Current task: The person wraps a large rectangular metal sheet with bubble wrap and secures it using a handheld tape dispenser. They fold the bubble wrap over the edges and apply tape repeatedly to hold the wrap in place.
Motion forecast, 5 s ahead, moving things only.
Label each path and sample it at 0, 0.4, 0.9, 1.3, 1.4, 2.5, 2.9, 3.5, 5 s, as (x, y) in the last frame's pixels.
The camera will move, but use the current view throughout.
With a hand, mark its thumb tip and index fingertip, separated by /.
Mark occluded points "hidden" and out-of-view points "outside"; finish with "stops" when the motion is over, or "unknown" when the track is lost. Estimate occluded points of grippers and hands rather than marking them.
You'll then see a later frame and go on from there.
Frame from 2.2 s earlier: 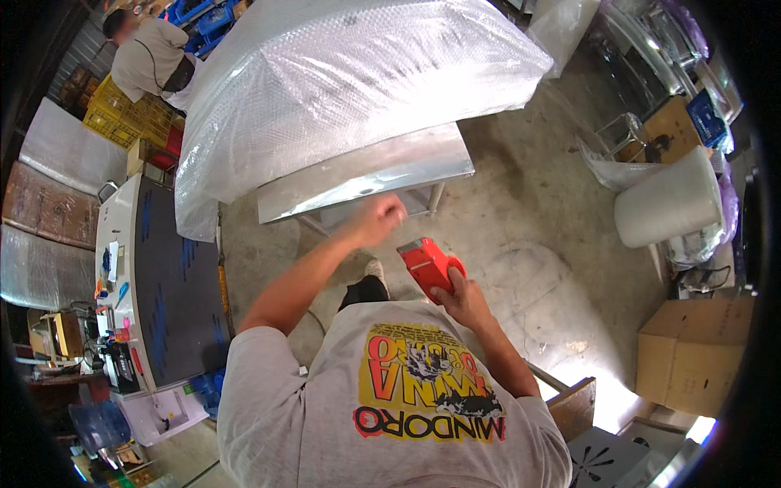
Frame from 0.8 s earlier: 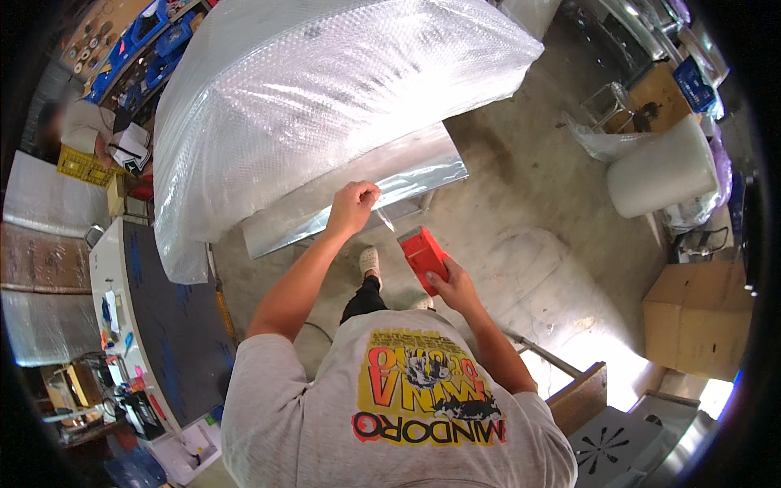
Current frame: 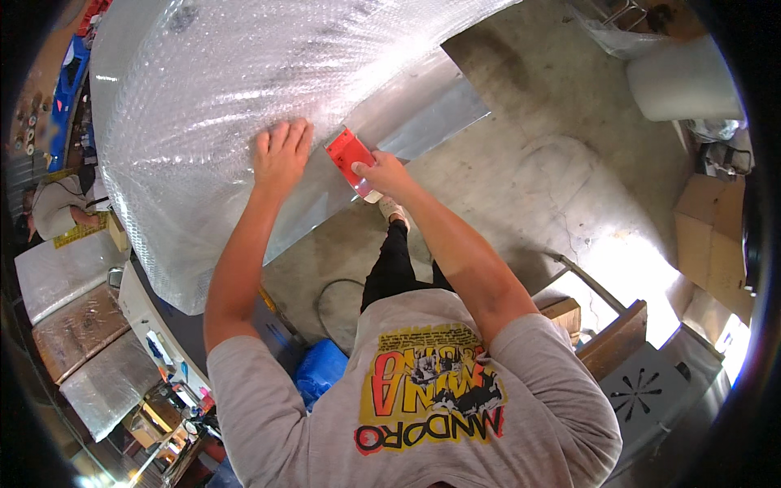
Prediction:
red tape dispenser: (353, 160) (349, 158) (356, 166) (359, 179) (356, 177) (333, 152) (345, 145) (430, 170) (411, 108)
large bubble wrap sheet: (250, 98) (250, 96) (258, 88) (267, 90) (267, 91) hidden hidden hidden (274, 67)
left hand: (301, 146)/(306, 126) (303, 149)/(326, 126) (306, 148)/(330, 127) (312, 145)/(334, 124) (313, 145)/(336, 124) unknown
right hand: (354, 166)/(367, 165) (354, 168)/(367, 173) (361, 171)/(367, 174) (363, 184)/(374, 184) (361, 176)/(373, 183) (344, 131)/(357, 146) (348, 128)/(365, 140) (448, 163)/(470, 175) (443, 119)/(442, 101)

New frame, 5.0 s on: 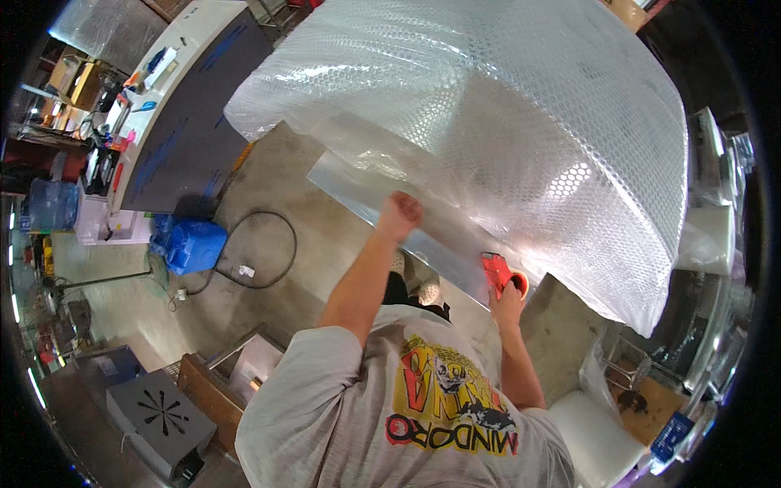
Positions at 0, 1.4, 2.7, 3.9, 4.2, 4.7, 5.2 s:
large bubble wrap sheet: (500, 134) (460, 107) (477, 86) (441, 54) (434, 40) (446, 67) (454, 71)
left hand: (399, 190)/(410, 192) (296, 83)/(318, 75) (274, 47)/(279, 39) (259, 63)/(270, 54) (255, 74)/(267, 68) (277, 50)/(293, 51) (341, 27)/(350, 28)
right hand: (491, 290)/(504, 283) (542, 158)/(636, 169) (282, 71)/(303, 62) (323, 29)/(327, 21) (313, 33)/(313, 24) (285, 44)/(295, 63) (277, 33)/(291, 31)

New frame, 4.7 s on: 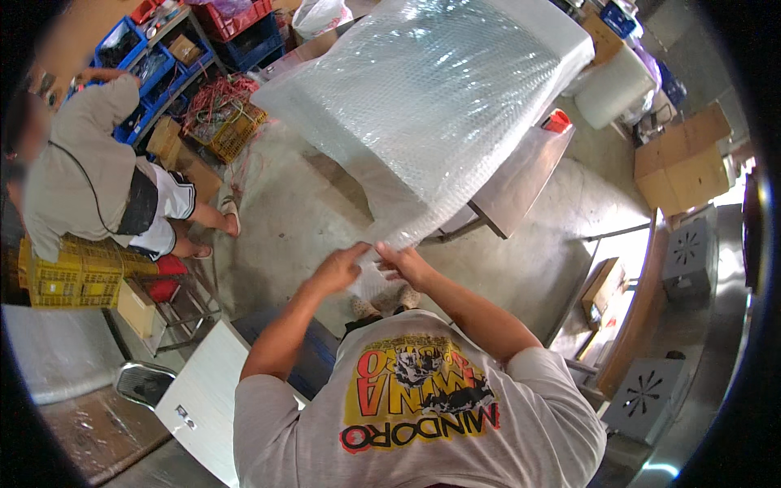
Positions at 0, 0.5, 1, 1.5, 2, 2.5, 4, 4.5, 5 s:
red tape dispenser: (556, 122) (556, 122) (556, 122) (556, 122) (556, 122) (556, 122) (556, 139) (461, 261) (415, 271)
large bubble wrap sheet: (433, 104) (438, 98) (423, 94) (445, 88) (452, 75) (451, 69) (440, 59) (436, 87) (439, 94)
left hand: (358, 269)/(369, 247) (348, 185)/(354, 175) (362, 186)/(363, 174) (335, 173)/(344, 161) (296, 177)/(297, 168) (301, 194)/(297, 183) (300, 204)/(296, 195) (300, 181)/(304, 174) (327, 175)/(336, 166)
right hand: (377, 244)/(378, 251) (374, 245)/(373, 229) (352, 225)/(358, 214) (338, 234)/(340, 221) (490, 224)/(485, 226) (494, 166)/(498, 161) (552, 146)/(560, 143) (471, 271)/(458, 259) (415, 279)/(407, 267)

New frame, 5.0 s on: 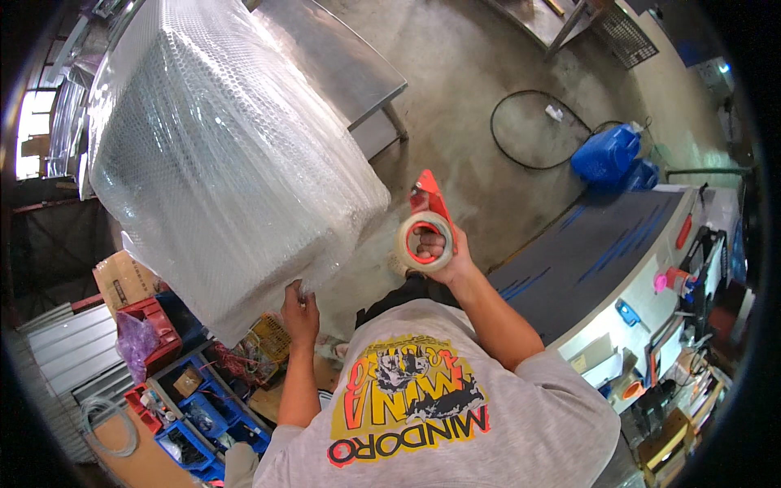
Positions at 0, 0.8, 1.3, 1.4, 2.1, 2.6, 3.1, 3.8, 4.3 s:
red tape dispenser: (426, 221) (487, 277) (484, 300) (483, 301) (444, 222) (421, 235) (400, 242) (382, 296) (350, 332)
large bubble wrap sheet: (220, 171) (213, 161) (213, 161) (213, 161) (213, 161) (213, 161) (238, 123) (224, 210) (221, 247)
left hand: (308, 292)/(300, 281) (365, 297)/(356, 288) (425, 293)/(437, 292) (432, 298)/(439, 293) (392, 144)/(379, 152) (343, 131)/(334, 128) (366, 166)/(348, 158) (312, 275)/(307, 263) (302, 269)/(319, 255)
right hand: (438, 217)/(420, 227) (502, 284)/(479, 259) (495, 324)/(488, 277) (491, 327)/(484, 279) (462, 221)/(434, 209) (435, 224)/(415, 236) (414, 229)/(395, 242) (407, 281)/(388, 284) (372, 323)/(355, 320)

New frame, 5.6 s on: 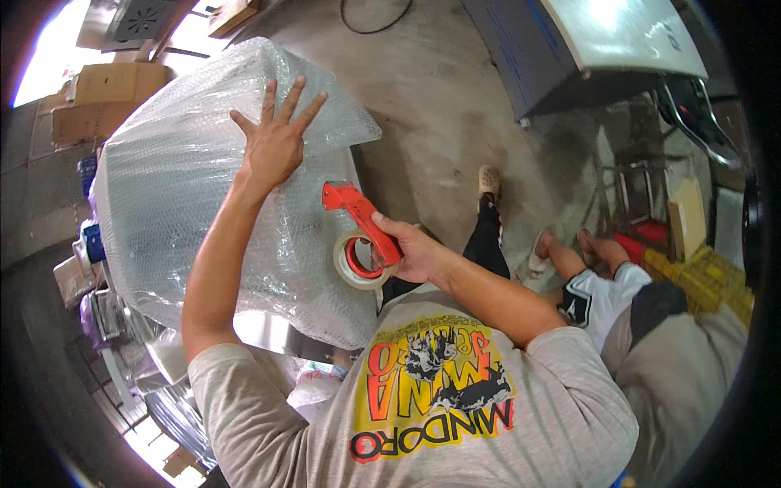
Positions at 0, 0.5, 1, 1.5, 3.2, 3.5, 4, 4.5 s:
red tape dispenser: (364, 232) (374, 226) (356, 259) (355, 255) (500, 210) (511, 227) (475, 219) (489, 174)
large bubble wrap sheet: (214, 195) (202, 212) (196, 224) (207, 210) (174, 274) (203, 253) (194, 284) (194, 284)
left hand: (289, 135)/(320, 96) (296, 134)/(307, 119) (311, 134)/(306, 127) (321, 173)/(318, 134) (339, 212)/(349, 175) (335, 204)/(333, 180) (419, 238)/(423, 216) (455, 188)/(458, 183)
right hand: (378, 211)/(366, 236) (395, 205)/(381, 231) (370, 246)/(359, 264) (367, 242)/(356, 262) (481, 212)/(495, 194) (508, 214)/(515, 212) (508, 230)/(472, 188) (519, 167)/(464, 145)

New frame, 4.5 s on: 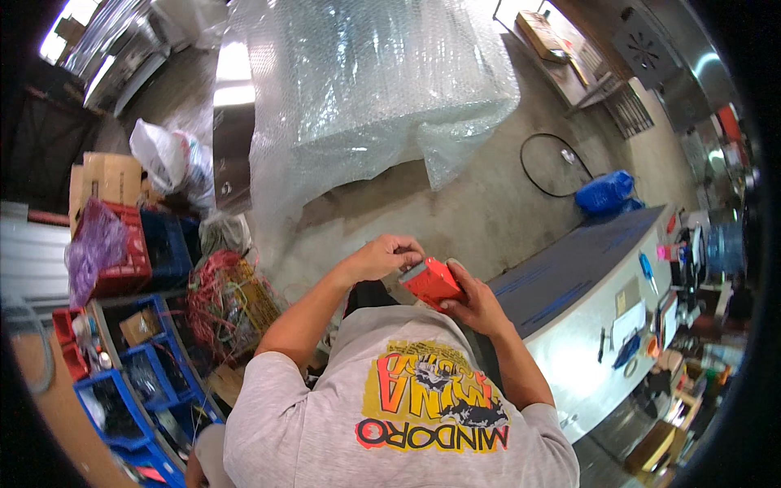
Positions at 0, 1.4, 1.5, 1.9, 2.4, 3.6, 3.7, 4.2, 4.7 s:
red tape dispenser: (432, 282) (354, 209) (352, 210) (359, 209) (368, 227) hidden hidden (419, 271) (423, 281)
large bubble wrap sheet: (366, 79) (366, 79) (366, 79) (344, 134) (358, 140) (373, 111) (373, 105) (373, 112) (378, 86)
left hand: (418, 258)/(421, 259) (331, 175)/(326, 168) (334, 210)/(329, 205) (317, 188)/(315, 186) (311, 186)/(307, 187) (325, 188)/(357, 182) (330, 185)/(358, 178) (340, 184)/(354, 167) (298, 216)/(296, 210)
right hand: (442, 304)/(450, 260) (351, 219)/(366, 192) (351, 221)/(366, 194) (358, 217)/(372, 191) (367, 231)/(381, 213) (364, 215)/(369, 209) (362, 212)/(370, 208) (403, 266)/(414, 269) (419, 277)/(425, 276)

